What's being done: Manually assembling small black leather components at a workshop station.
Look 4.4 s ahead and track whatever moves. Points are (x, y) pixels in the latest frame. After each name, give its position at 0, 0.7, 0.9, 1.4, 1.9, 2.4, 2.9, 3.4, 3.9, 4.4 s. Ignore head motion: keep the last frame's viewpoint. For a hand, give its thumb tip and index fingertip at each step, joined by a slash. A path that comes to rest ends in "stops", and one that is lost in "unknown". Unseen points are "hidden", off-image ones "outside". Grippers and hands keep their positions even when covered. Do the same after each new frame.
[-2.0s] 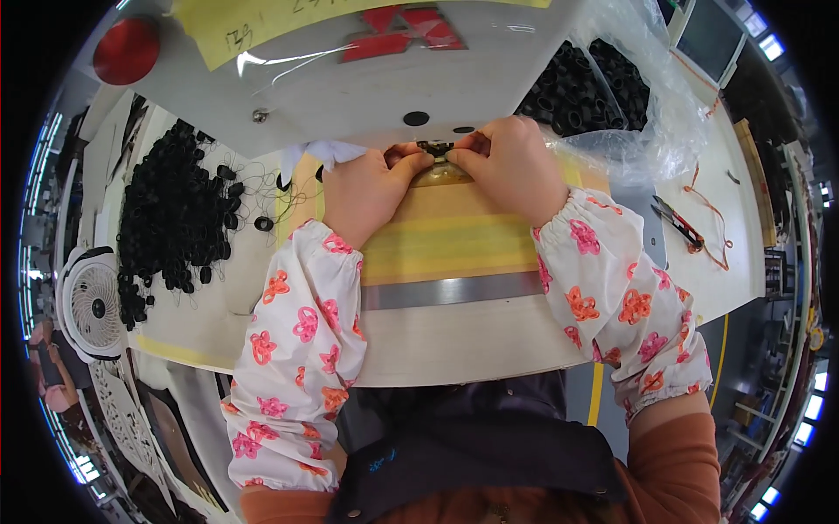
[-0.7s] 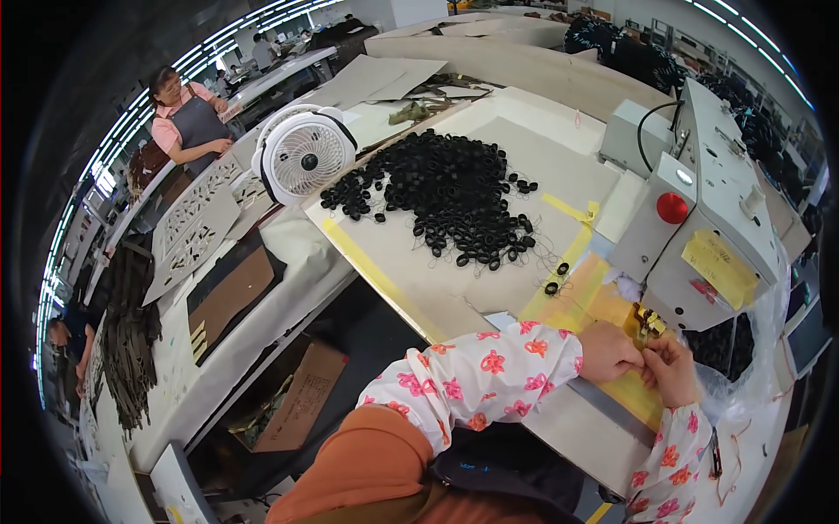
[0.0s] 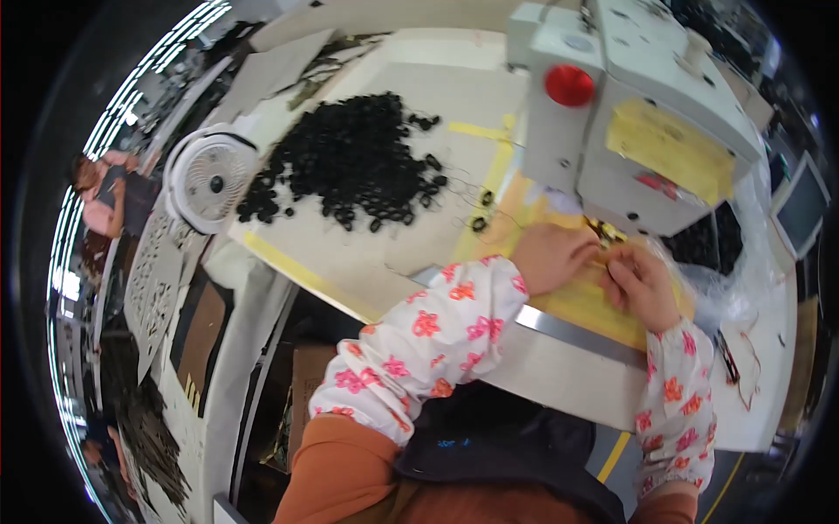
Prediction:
small black leather loop: hidden (602, 243) (602, 240) (603, 242) (605, 246) (604, 247) (603, 241) (524, 226) (529, 215) (529, 215)
left hand: (593, 253)/(589, 247) (593, 247)/(587, 239) (592, 242)/(585, 238) (594, 242)/(584, 236) (605, 245)/(572, 245) (601, 244)/(576, 241) (600, 241)/(567, 244) (509, 204)/(489, 218) (583, 252)/(589, 224) (585, 241)/(573, 232)
right hand: (610, 267)/(608, 260) (608, 256)/(615, 249) (611, 250)/(615, 245) (613, 247)/(618, 245) (618, 251)/(622, 251) (615, 250)/(619, 250) (611, 248)/(616, 250) (642, 231)/(650, 234) (661, 245)/(663, 231) (615, 257)/(611, 243)

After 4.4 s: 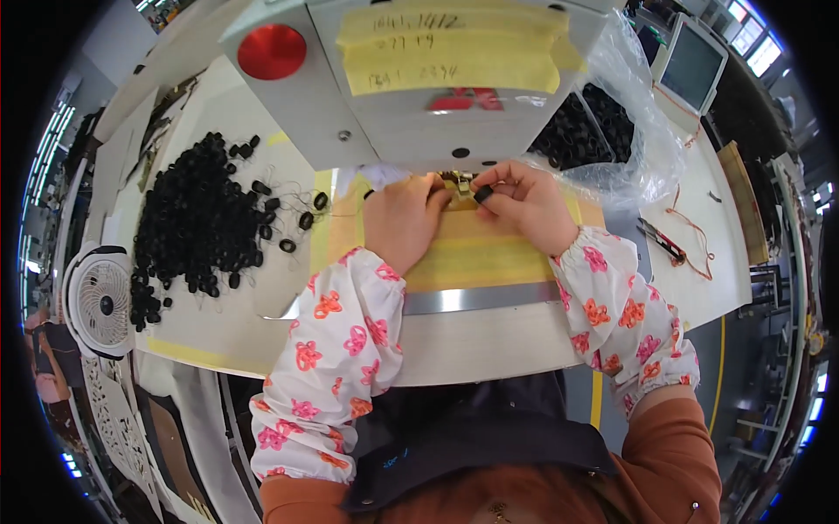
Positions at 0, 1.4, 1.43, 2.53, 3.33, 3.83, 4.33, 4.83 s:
small black leather loop: (482, 194) (470, 215) (467, 214) (463, 188) (467, 187) (470, 189) (462, 188) (456, 184)
left hand: (449, 196)/(433, 192) (478, 229)/(467, 204) (477, 227)/(467, 204) (461, 198)/(449, 191) (457, 188)/(448, 187) (456, 190)/(440, 191) (451, 193)/(433, 192) (441, 189)/(425, 186)
right hand: (488, 198)/(478, 185) (477, 216)/(478, 201) (477, 216)/(478, 202) (481, 193)/(485, 188) (483, 187)/(485, 181) (490, 189)/(495, 184) (481, 190)/(490, 188) (469, 188)/(479, 182)

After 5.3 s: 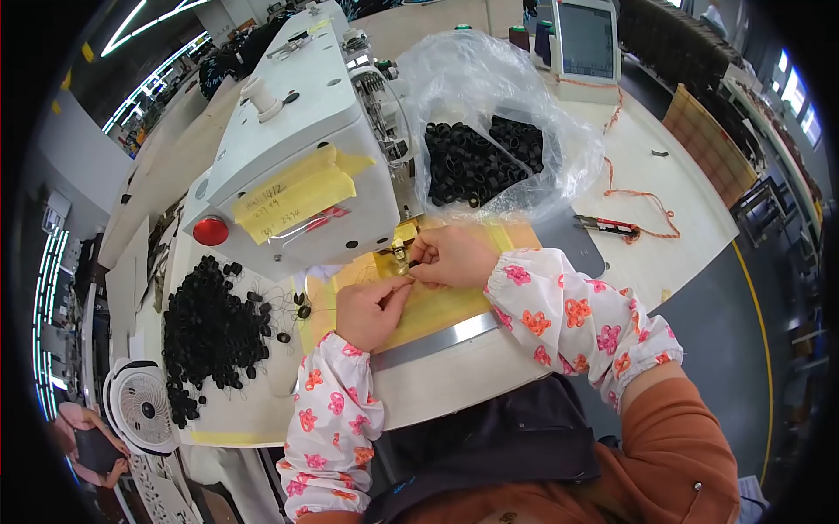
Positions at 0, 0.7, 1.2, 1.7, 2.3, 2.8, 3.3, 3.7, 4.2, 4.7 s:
left hand: (403, 289)/(406, 280) (405, 269)/(397, 276) (418, 271)/(415, 259) (402, 266)/(395, 261) (402, 259)/(393, 267) (403, 257)/(394, 261) (401, 252)/(394, 256) (404, 256)/(395, 261) (398, 259)/(391, 265) (385, 274)/(373, 288)
right hand: (414, 273)/(418, 268) (421, 277)/(417, 273) (425, 257)/(422, 246) (418, 260)/(421, 252) (420, 251)/(425, 248) stops

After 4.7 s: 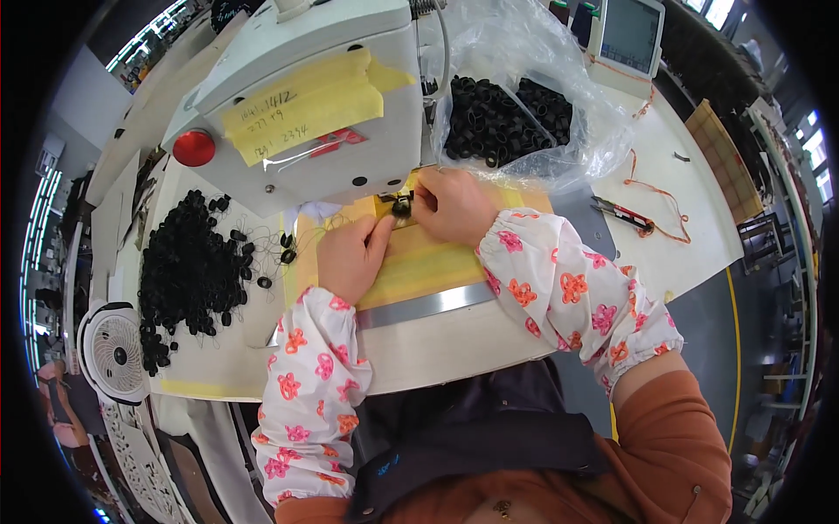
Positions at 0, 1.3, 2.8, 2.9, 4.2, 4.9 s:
small black leather loop: hidden (416, 204) (403, 200) (403, 199) (401, 193) (308, 248)
left hand: (379, 221)/(364, 236) (391, 213)/(387, 211) (396, 210)/(386, 209) (395, 210)/(386, 209) (395, 203)/(379, 208) (404, 241)/(411, 231)
right hand: (418, 199)/(424, 193) (429, 212)/(421, 190) (417, 199)/(420, 192) (417, 199)/(420, 192) (416, 193)/(427, 186) (414, 227)/(420, 222)

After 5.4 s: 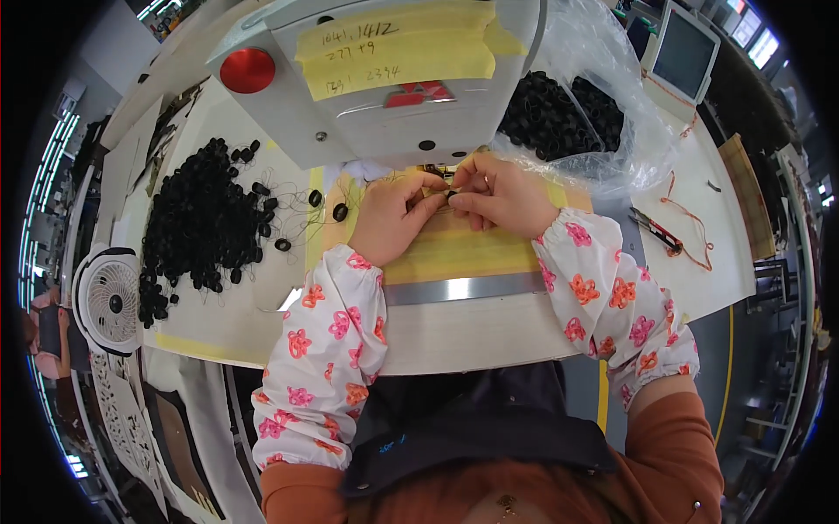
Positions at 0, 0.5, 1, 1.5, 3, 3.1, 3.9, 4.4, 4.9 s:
small black leather loop: (451, 196) (461, 193) (466, 186) (463, 160) (465, 152) (466, 151) (392, 171) (283, 277) (253, 257)
left hand: (439, 192)/(436, 194) (443, 207)/(442, 199) (442, 209)/(444, 190) (446, 192)/(433, 185) (445, 187)/(437, 191) (446, 184)/(439, 188) (435, 184)/(427, 181) (368, 189)/(357, 202) (442, 186)/(431, 178)
right hand: (456, 200)/(462, 193) (462, 213)/(461, 199) (463, 199)/(465, 192) (463, 184)/(467, 177) (473, 182)/(484, 179) (473, 181)/(485, 177) (460, 181)/(470, 182) (478, 168)/(495, 174) (531, 118)/(537, 116)

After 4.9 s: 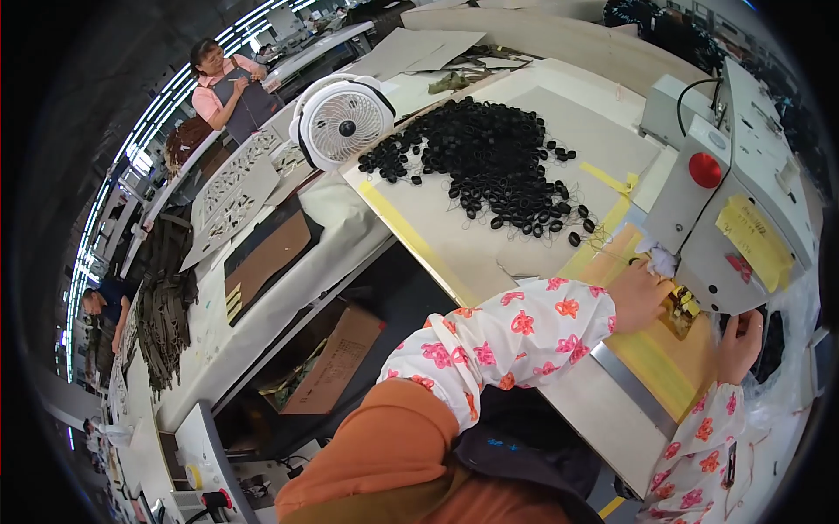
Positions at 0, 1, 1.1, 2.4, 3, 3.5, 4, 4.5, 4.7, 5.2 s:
small black leather loop: hidden hidden hidden (691, 331) (678, 324) (667, 319) (660, 319) (669, 318) (673, 317) hidden
left hand: (664, 307)/(661, 295) (590, 202)/(600, 190) (611, 220)/(620, 209) (674, 311)/(670, 305) (657, 309)/(655, 309) (664, 319)/(660, 319) (655, 323)/(647, 319) (661, 321)/(653, 323) (662, 310)/(656, 315) (666, 341)/(654, 327)
right hand: (737, 313)/(741, 315) (731, 321)/(737, 313) (731, 321)/(738, 312) (698, 338)/(696, 325) (676, 329)/(680, 315) (669, 328)/(675, 315) (664, 329)/(666, 315) (663, 329)/(670, 311) (667, 325)/(676, 306) (669, 341)/(670, 321)

